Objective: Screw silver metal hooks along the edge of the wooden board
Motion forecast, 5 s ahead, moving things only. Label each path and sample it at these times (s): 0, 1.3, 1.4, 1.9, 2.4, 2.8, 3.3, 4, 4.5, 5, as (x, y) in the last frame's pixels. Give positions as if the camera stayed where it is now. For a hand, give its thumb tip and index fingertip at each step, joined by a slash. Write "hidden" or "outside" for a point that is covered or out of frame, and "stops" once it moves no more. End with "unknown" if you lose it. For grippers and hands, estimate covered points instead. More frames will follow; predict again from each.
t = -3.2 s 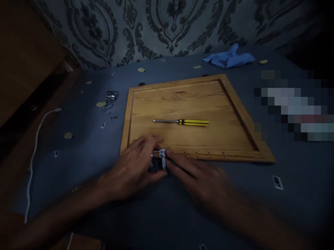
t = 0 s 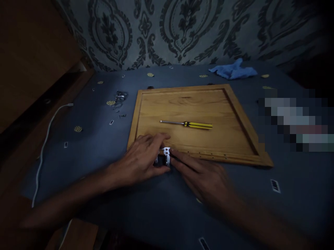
left hand: (165, 166)/(171, 140) (173, 172)/(170, 141) (173, 172)/(170, 140) (173, 171)/(170, 140) (171, 171)/(168, 142) (172, 171)/(169, 144) (172, 170)/(169, 143) (173, 171)/(169, 142) (149, 127)/(147, 121) (170, 171)/(170, 142)
right hand: (183, 164)/(168, 159) (188, 169)/(168, 157) (187, 170)/(167, 155) (186, 168)/(168, 161) (188, 169)/(167, 163) (183, 169)/(168, 162) (183, 169)/(168, 161) (187, 169)/(168, 162) stops

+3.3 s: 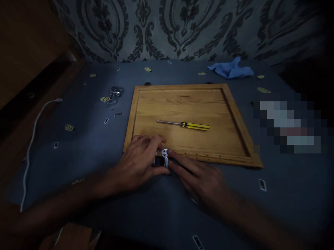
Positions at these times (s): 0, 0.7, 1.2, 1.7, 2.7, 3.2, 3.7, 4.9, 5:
left hand: (169, 171)/(166, 145) (169, 172)/(166, 144) (147, 129)/(144, 122) (166, 172)/(168, 144) (167, 170)/(168, 144) (169, 168)/(167, 143) (143, 122)/(145, 123) (161, 157)/(167, 144) (161, 167)/(169, 147)
right hand: (179, 170)/(164, 162) (183, 170)/(164, 163) (184, 169)/(165, 162) (182, 169)/(166, 163) (185, 171)/(164, 163) (188, 171)/(166, 163) (186, 167)/(163, 162) (184, 169)/(164, 162) (184, 170)/(164, 162)

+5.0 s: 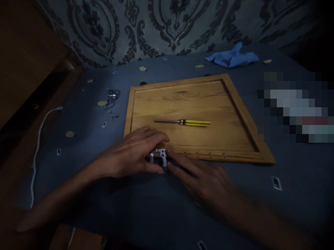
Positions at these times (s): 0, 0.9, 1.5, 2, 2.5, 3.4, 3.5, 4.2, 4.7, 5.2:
small dark screw: (152, 136) (152, 136) (152, 136) (152, 136) (152, 136) (152, 136) (152, 136) (152, 138) (152, 141) (153, 150)
left hand: (161, 169)/(167, 147) (165, 170)/(170, 144) (163, 171)/(167, 144) (163, 170)/(168, 145) (153, 166)/(154, 146) (150, 132)/(152, 135) (152, 133)/(156, 136) (155, 133)/(155, 136) (156, 137)/(154, 140) (160, 147)/(158, 148)
right hand: (185, 170)/(164, 163) (185, 172)/(165, 163) (187, 172)/(165, 165) (185, 173)/(163, 162) (175, 175)/(162, 166) (190, 172)/(162, 161) (189, 172)/(163, 161) (189, 172)/(163, 161) (187, 174)/(161, 161) (182, 172)/(160, 161)

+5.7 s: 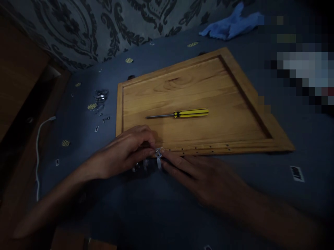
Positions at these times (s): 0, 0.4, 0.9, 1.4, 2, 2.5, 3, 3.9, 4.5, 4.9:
left hand: (155, 150)/(153, 151) (156, 148)/(154, 153) (157, 149)/(153, 153) (160, 155)/(157, 143) (162, 173)/(161, 137) (159, 171)/(157, 138) (159, 172)/(156, 139) (161, 172)/(157, 141) (159, 171)/(157, 143) (159, 171)/(157, 144)
right hand: (181, 169)/(159, 162) (181, 168)/(158, 161) (181, 169)/(160, 161) (184, 170)/(160, 161) (182, 170)/(160, 161) (186, 169)/(161, 163) (185, 170)/(161, 164) (193, 170)/(158, 156) (186, 169)/(164, 163) (193, 119)/(182, 110)

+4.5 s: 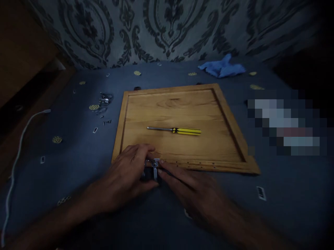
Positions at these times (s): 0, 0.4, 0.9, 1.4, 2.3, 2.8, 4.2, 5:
yellow and black screwdriver: (177, 131) (176, 131) (200, 118) (178, 141) (152, 147) (153, 150) (163, 144) (157, 147)
left hand: (152, 179)/(156, 153) (152, 179)/(155, 154) (154, 179)/(156, 156) (155, 180)/(156, 154) (155, 179)/(153, 160) stops
right hand: (178, 181)/(159, 172) (189, 137)/(180, 126) (208, 118)/(204, 110) (166, 125)/(170, 130) (142, 137)/(156, 140) (137, 148)/(154, 144) (137, 148)/(167, 145) (135, 150)/(162, 149)

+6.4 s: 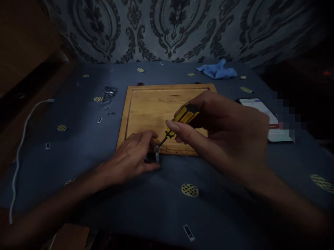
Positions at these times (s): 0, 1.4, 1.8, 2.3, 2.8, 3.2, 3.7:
yellow and black screwdriver: (177, 124) (173, 128) (174, 125) (171, 127) (170, 126) (173, 128) (175, 125)
left hand: (156, 163)/(158, 139) (156, 163)/(156, 145) stops
right hand: (164, 121)/(183, 126) (162, 128)/(170, 126) (158, 129)/(172, 126) (158, 128)/(169, 129) (162, 131)/(161, 124) (158, 129)/(177, 130) (156, 128)/(180, 127)

